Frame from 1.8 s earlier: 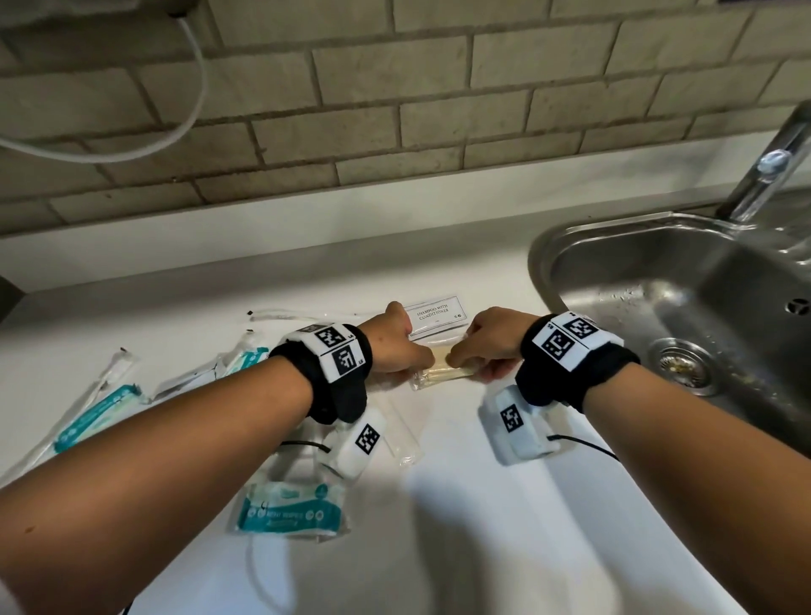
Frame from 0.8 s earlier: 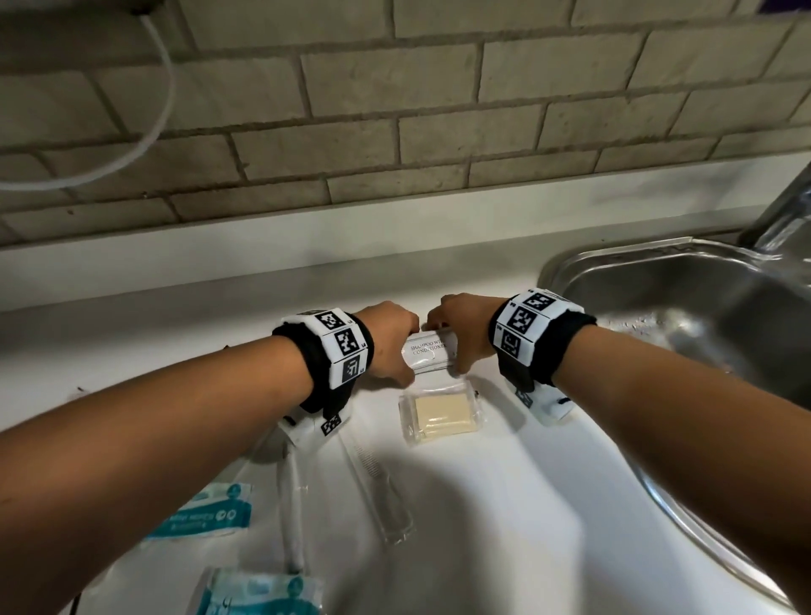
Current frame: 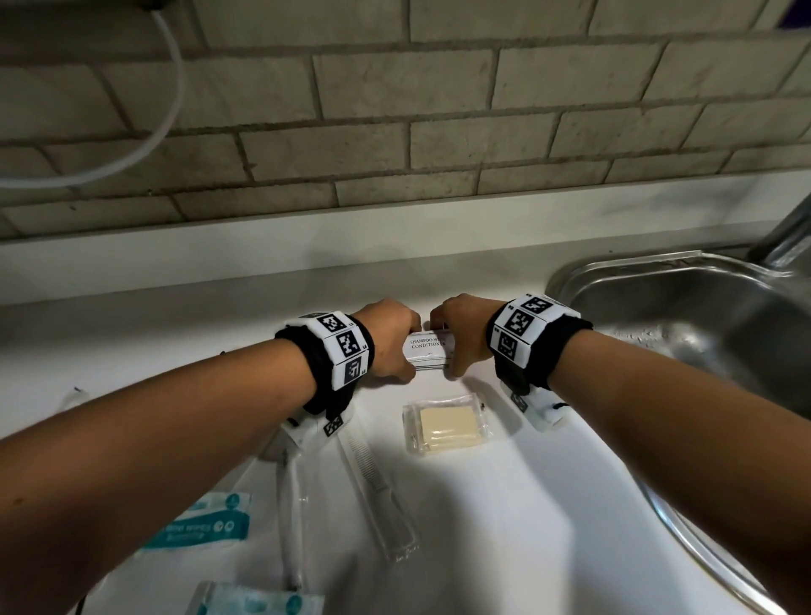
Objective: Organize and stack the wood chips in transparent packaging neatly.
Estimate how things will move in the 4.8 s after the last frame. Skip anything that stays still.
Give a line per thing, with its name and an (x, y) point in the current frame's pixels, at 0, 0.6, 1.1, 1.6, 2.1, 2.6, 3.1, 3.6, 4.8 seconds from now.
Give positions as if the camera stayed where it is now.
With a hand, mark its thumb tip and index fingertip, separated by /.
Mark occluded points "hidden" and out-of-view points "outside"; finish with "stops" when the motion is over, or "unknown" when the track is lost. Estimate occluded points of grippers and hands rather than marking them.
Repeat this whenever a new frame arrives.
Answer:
wood chips in clear packaging: (447, 425) (447, 425) (447, 425) (448, 439) (442, 435) (447, 430) (449, 431) (447, 427) (436, 395)
left hand: (410, 375)/(411, 347) (414, 365)/(411, 322) (441, 401)/(424, 374) (434, 448)/(423, 419) (434, 460)/(435, 420) (434, 458)/(434, 421) (448, 464)/(435, 413) (432, 439)/(437, 395) (427, 388)/(404, 379)
right hand: (448, 374)/(441, 343) (442, 364)/(427, 322) (453, 402)/(443, 367) (466, 463)/(461, 424) (455, 469)/(442, 419) (452, 464)/(446, 430) (445, 463)/(451, 413) (454, 445)/(457, 420) (463, 405)/(466, 408)

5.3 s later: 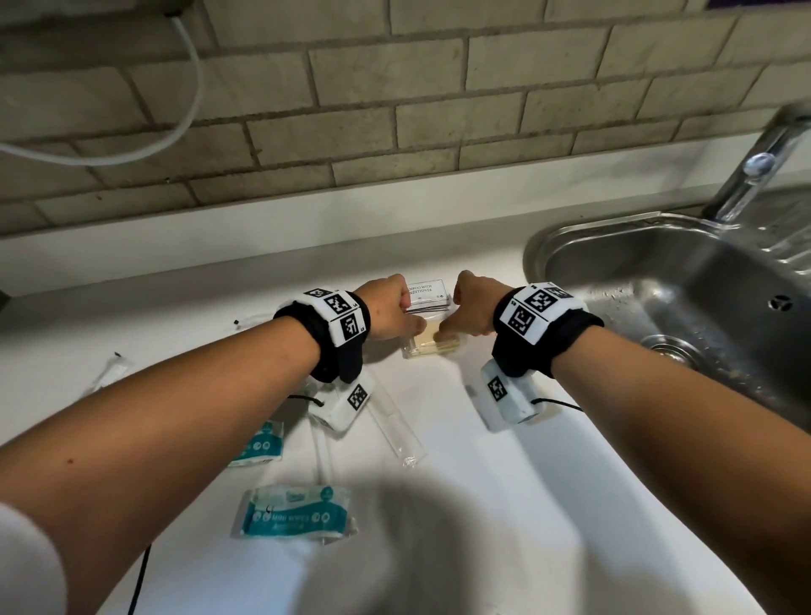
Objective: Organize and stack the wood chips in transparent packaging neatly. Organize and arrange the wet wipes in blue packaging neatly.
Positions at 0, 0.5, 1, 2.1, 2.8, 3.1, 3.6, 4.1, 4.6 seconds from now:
teal wet wipes pack: (295, 512) (295, 512) (276, 514) (236, 385) (161, 387) (52, 414) (55, 351) (64, 360) (75, 374)
teal wet wipes pack: (260, 444) (260, 444) (272, 430) (153, 388) (58, 332) outside (81, 391) (47, 386) (10, 416)
teal wet wipes pack: (95, 422) (95, 422) (95, 422) (73, 453) (18, 408) outside (20, 463) outside outside
teal wet wipes pack: (242, 374) (242, 374) (242, 374) hidden hidden hidden hidden hidden (46, 352)
left hand: (425, 324)/(407, 306) (271, 365)/(269, 339) (235, 479)/(261, 418) (100, 454)/(95, 417) (4, 412)/outside outside (9, 461)/(18, 428) outside outside
right hand: (440, 335)/(459, 302) (269, 515)/(287, 438) (278, 551)/(291, 515) (238, 425)/(212, 383) (102, 452)/(166, 413) outside/(51, 446) (13, 384)/(63, 366) (31, 369)/(50, 356) outside/(57, 344)

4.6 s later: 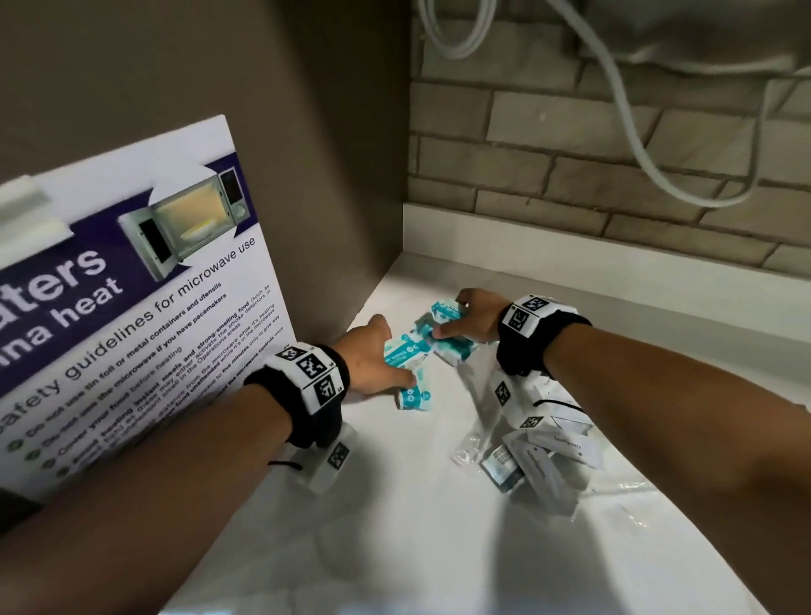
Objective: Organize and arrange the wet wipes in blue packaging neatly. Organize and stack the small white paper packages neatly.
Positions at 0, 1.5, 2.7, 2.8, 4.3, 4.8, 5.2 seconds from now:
teal wet wipes pack: (450, 337) (435, 344) stops
teal wet wipes pack: (405, 349) (432, 370) (418, 366) stops
teal wet wipes pack: (413, 391) (439, 397) (424, 388) (424, 388) hidden hidden hidden
teal wet wipes pack: (445, 312) (429, 324) (439, 324) stops
bunch of small white sachets: (545, 454) (545, 454) hidden hidden (555, 401) (541, 414) (528, 390)
left hand: (418, 380)/(389, 346) (431, 416)/(429, 357) unknown
right hand: (431, 331)/(459, 310) (430, 342)/(433, 313) unknown

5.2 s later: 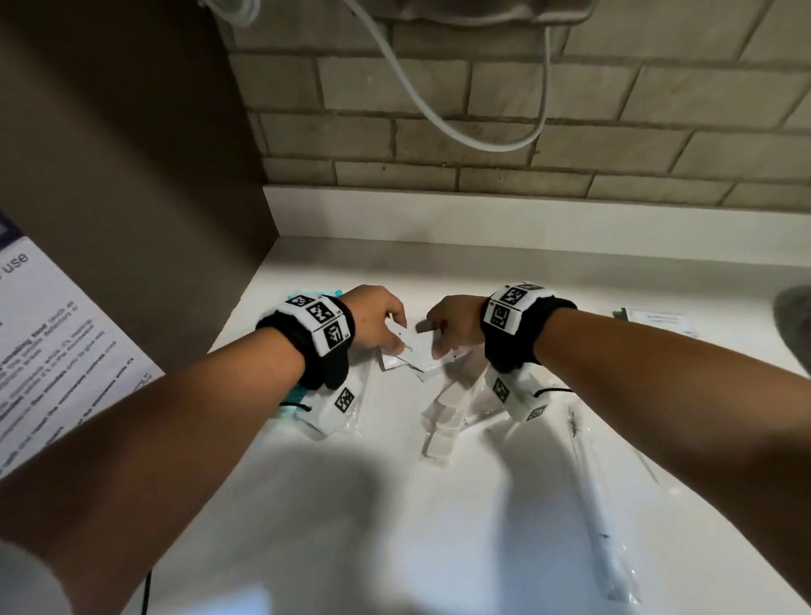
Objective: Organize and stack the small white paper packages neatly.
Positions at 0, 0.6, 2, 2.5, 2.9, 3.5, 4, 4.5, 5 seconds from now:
bunch of small white sachets: (413, 347) (394, 284) (463, 323) (517, 315) (522, 311) (518, 295) (524, 279) (523, 261) (527, 279)
left hand: (404, 347)/(403, 331) (389, 280)/(384, 284) (434, 333)/(445, 323) (504, 329)/(512, 314) (519, 332)/(519, 311) (487, 314)/(502, 291) (555, 349)/(543, 333) (537, 293)/(527, 260) (521, 289)/(539, 275)
right hand: (443, 353)/(440, 346) (445, 366)/(431, 344) (508, 347)/(503, 362) (560, 338)/(581, 344) (562, 319)/(576, 332) (564, 319)/(591, 311) (563, 341)/(583, 328) (533, 327)/(553, 308) (558, 336)/(575, 328)

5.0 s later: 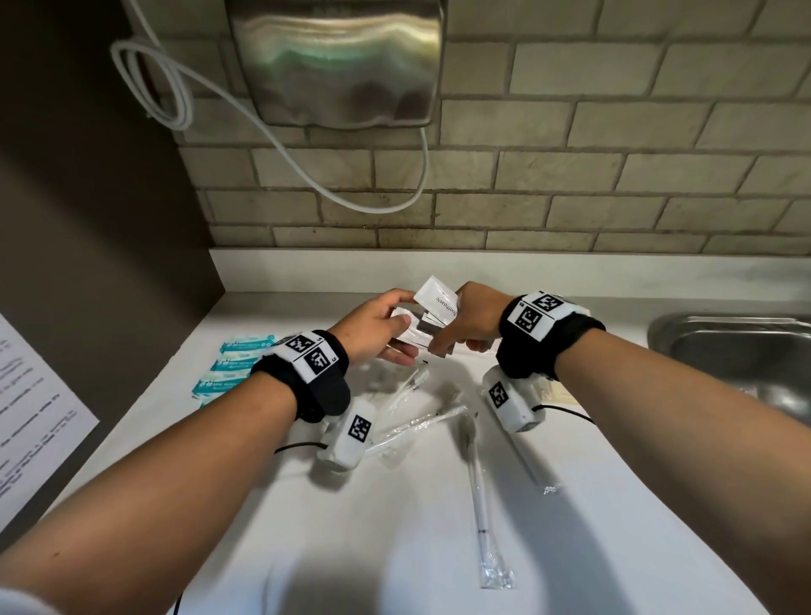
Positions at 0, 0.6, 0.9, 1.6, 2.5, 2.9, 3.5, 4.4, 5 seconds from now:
bunch of small white sachets: (426, 313) (423, 314) (412, 314) (415, 321) (400, 319) (412, 329) (414, 328) (419, 333) (533, 383)
left hand: (406, 318)/(422, 306) (429, 300)/(420, 304) (400, 302)/(396, 303) (397, 324)/(401, 326) (389, 313)/(393, 310) (417, 343)/(408, 344) (404, 334)/(405, 329) (414, 340)/(413, 320) (539, 384)/(540, 376)
right hand: (434, 353)/(447, 346) (410, 350)/(422, 333) (422, 338)/(432, 329) (433, 297)/(435, 309) (408, 348)/(425, 342) (414, 303)/(416, 303) (411, 328)/(417, 306) (447, 347)/(437, 339) (542, 421)/(549, 392)

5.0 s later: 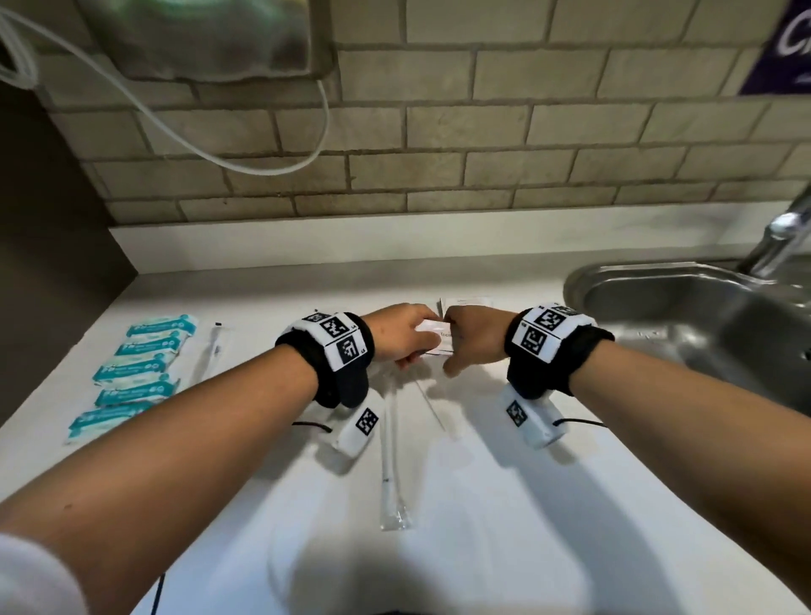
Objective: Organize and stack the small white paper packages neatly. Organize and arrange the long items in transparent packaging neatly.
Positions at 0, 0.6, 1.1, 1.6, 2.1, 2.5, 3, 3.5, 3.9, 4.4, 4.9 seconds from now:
bunch of small white sachets: (435, 336) (484, 377) (491, 380) (493, 384) (498, 386) (501, 390) (493, 388) (495, 385) (494, 379) (493, 379) hidden
left hand: (438, 336)/(442, 329) (460, 391)/(470, 370) (470, 378)/(463, 370) (480, 385)/(479, 385) (473, 377)/(467, 391) (481, 371)/(487, 367) (478, 367)/(474, 376) (490, 405)/(480, 378) (483, 399)/(477, 377) (489, 393)/(484, 360) (348, 338)/(348, 328)
right hand: (443, 371)/(451, 343) (493, 383)/(485, 363) (499, 393)/(501, 381) (502, 401)/(501, 371) (520, 402)/(511, 375) (533, 399)/(518, 383) (522, 394)/(510, 381) (511, 407)/(502, 374) (508, 400)/(502, 374) (511, 398)/(500, 367) (409, 367)/(424, 362)

